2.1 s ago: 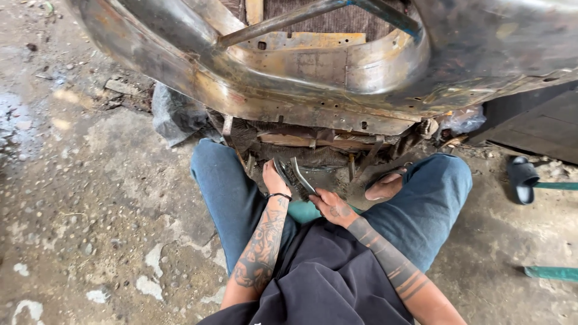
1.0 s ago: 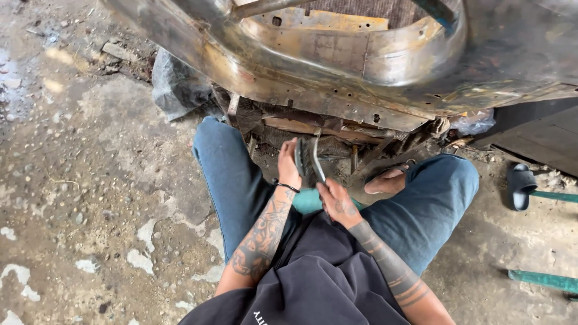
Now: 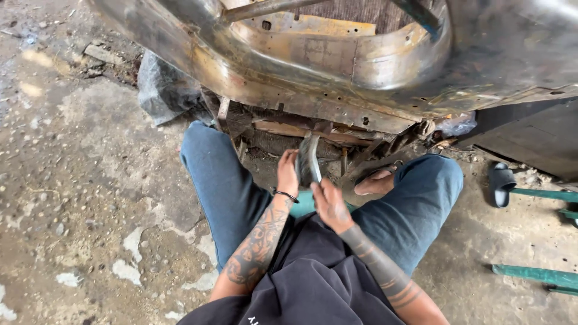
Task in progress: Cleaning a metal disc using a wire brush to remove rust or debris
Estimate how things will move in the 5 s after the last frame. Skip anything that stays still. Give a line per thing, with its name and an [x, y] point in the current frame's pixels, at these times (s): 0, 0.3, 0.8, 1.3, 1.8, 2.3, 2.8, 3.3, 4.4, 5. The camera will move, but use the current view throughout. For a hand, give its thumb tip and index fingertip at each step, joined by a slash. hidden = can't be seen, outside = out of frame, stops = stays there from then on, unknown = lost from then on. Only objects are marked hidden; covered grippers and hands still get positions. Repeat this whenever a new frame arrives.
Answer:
round metal disc: [299, 167] [303, 168] [289, 168] [295, 165] [299, 169] [285, 161] [289, 162] [302, 168] [305, 170] [289, 169]
wire brush with red handle: [313, 165] [319, 154] [305, 176] [313, 160] [314, 156] [305, 173] [309, 163] [321, 150] [321, 151] [303, 171]
left hand: [297, 153]/[301, 154] [300, 154]/[305, 155] [288, 152]/[292, 154] [292, 149]/[295, 153] [293, 153]/[298, 158] [281, 149]/[286, 151] [286, 150]/[291, 152] [298, 155]/[301, 156] [298, 156]/[302, 155] [287, 152]/[291, 150]
right hand: [317, 180]/[319, 192] [321, 173]/[324, 182] [329, 187]/[317, 189] [318, 180]/[315, 180] [312, 174]/[314, 178] [312, 194]/[311, 189] [310, 185]/[315, 190] [320, 169]/[323, 182] [319, 171]/[323, 180] [307, 190]/[314, 198]

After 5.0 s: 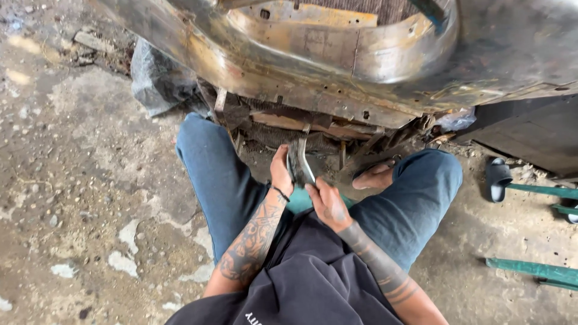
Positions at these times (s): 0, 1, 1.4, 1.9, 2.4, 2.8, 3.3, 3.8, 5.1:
round metal disc: [291, 164] [298, 162] [295, 160] [297, 160] [304, 163] [300, 162] [291, 161] [294, 161] [298, 161]
wire brush with red handle: [304, 167] [315, 160] [312, 166] [310, 165] [322, 152] [320, 155] [306, 169] [307, 158] [320, 157]
left hand: [289, 148]/[292, 146] [295, 146]/[296, 151] [289, 144]/[291, 148] [293, 146]/[296, 149] [300, 148]/[304, 151] [296, 148]/[298, 150] stops
right hand: [308, 187]/[316, 195] [316, 178]/[321, 187] [317, 182]/[322, 187] [313, 184]/[320, 190] [322, 173]/[326, 181] [320, 174]/[324, 183] [311, 187]/[318, 190] [310, 179]/[317, 183] [320, 176]/[326, 180]

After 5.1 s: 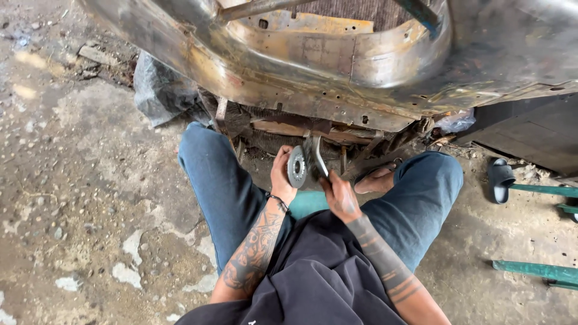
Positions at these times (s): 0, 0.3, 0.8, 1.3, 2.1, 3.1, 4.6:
wire brush with red handle: [319, 162] [320, 157] [309, 175] [315, 162] [311, 164] [314, 159] [325, 160]
right hand: [320, 181]/[326, 184] [320, 178]/[326, 183] [313, 191]/[321, 193] [316, 182]/[322, 187] [314, 182]/[321, 187] [314, 177]/[321, 185] [323, 176]/[327, 184]

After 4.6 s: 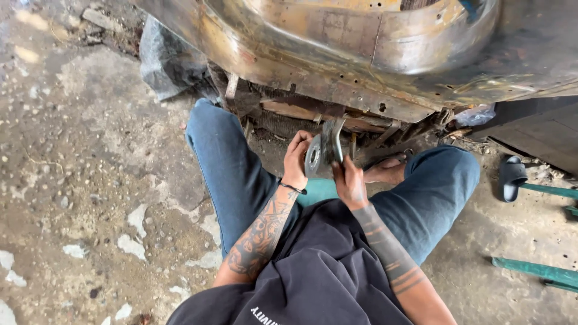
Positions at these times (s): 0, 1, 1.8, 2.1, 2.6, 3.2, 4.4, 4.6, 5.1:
round metal disc: [313, 156] [314, 162] [303, 159] [305, 157] [307, 158] [304, 155] [312, 162] [317, 154] [330, 130]
wire brush with red handle: [336, 147] [332, 153] [319, 161] [322, 156] [320, 162] [312, 169] [359, 129] [377, 131] [361, 134]
left hand: [311, 141]/[311, 144] [310, 147]/[311, 149] [303, 144]/[304, 146] [304, 144]/[302, 148] [303, 146]/[303, 148] [299, 145]/[300, 146] [303, 145]/[310, 144] [305, 145]/[306, 153] [310, 122]/[320, 125]
right hand: [333, 164]/[336, 172] [330, 172]/[335, 180] [322, 179]/[331, 186] [324, 174]/[331, 183] [321, 179]/[330, 184] [318, 183]/[326, 188] [350, 149]/[353, 156] [369, 143]/[365, 151] [360, 149]/[349, 155]

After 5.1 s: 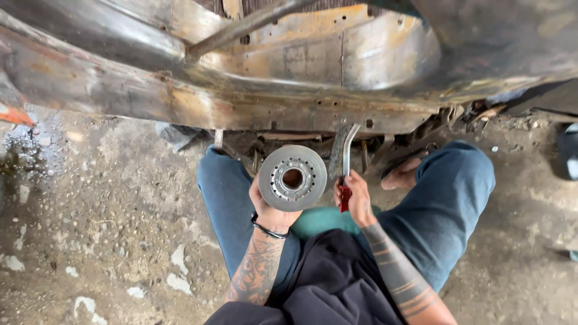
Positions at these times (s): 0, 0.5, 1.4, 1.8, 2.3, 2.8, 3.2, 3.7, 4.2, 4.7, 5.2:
round metal disc: [293, 178] [302, 97] [279, 80] [278, 142] [297, 239] [304, 255] [353, 254] [317, 246] [265, 226] [288, 160] [317, 165]
wire brush with red handle: [345, 160] [359, 151] [416, 80] [371, 185] [339, 232] [361, 203] [414, 212] [448, 199] [367, 195] [253, 214] [317, 118]
left hand: [271, 174]/[280, 176] [271, 96]/[287, 92] [272, 78]/[267, 90] [251, 145]/[277, 117] [287, 235]/[293, 215] [286, 250]/[315, 235] [340, 234]/[361, 230] [305, 238]/[326, 225] [242, 219]/[265, 202] [256, 157]/[272, 122] [284, 151]/[304, 121]
right hand: [347, 176]/[338, 183] [354, 162]/[346, 164] [425, 92]/[406, 110] [371, 191]/[363, 173] [356, 235]/[372, 219] [379, 219]/[396, 205] [424, 225]/[429, 208] [448, 226]/[468, 201] [372, 211]/[408, 174] [260, 241]/[322, 151] [318, 124]/[372, 57]

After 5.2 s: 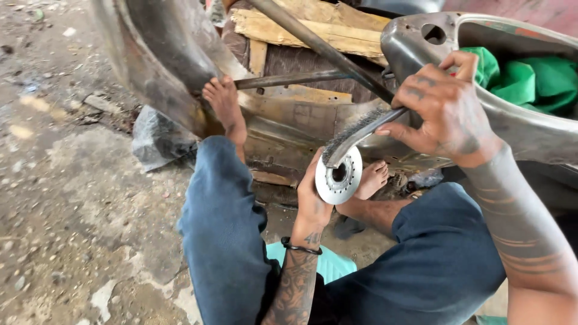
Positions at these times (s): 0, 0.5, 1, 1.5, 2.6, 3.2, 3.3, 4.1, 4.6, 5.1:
round metal disc: [339, 172] [333, 178] [335, 176] [333, 174] [330, 177] [327, 176] [327, 178] [343, 184] [329, 176] [320, 175]
wire brush with red handle: [368, 127] [366, 117] [353, 200] [352, 178] [352, 168] [357, 160] [386, 126] [368, 160] [404, 118] [396, 117]
left hand: [318, 157]/[333, 142] [310, 179]/[324, 152] [317, 187]/[320, 154] [326, 192]/[316, 161] [325, 188]/[316, 155] [317, 191]/[306, 157] [311, 197]/[304, 160] [328, 201]/[325, 165] [315, 195]/[309, 157] [306, 192]/[298, 156]
right hand: [376, 127]/[404, 101] [379, 117]/[408, 109] [371, 205]/[388, 177] [370, 182]/[381, 167] [373, 173]/[385, 159] [375, 165]/[388, 151] [395, 135]/[411, 128] [383, 165]/[396, 152] [409, 124]/[433, 126] [404, 121]/[430, 124]

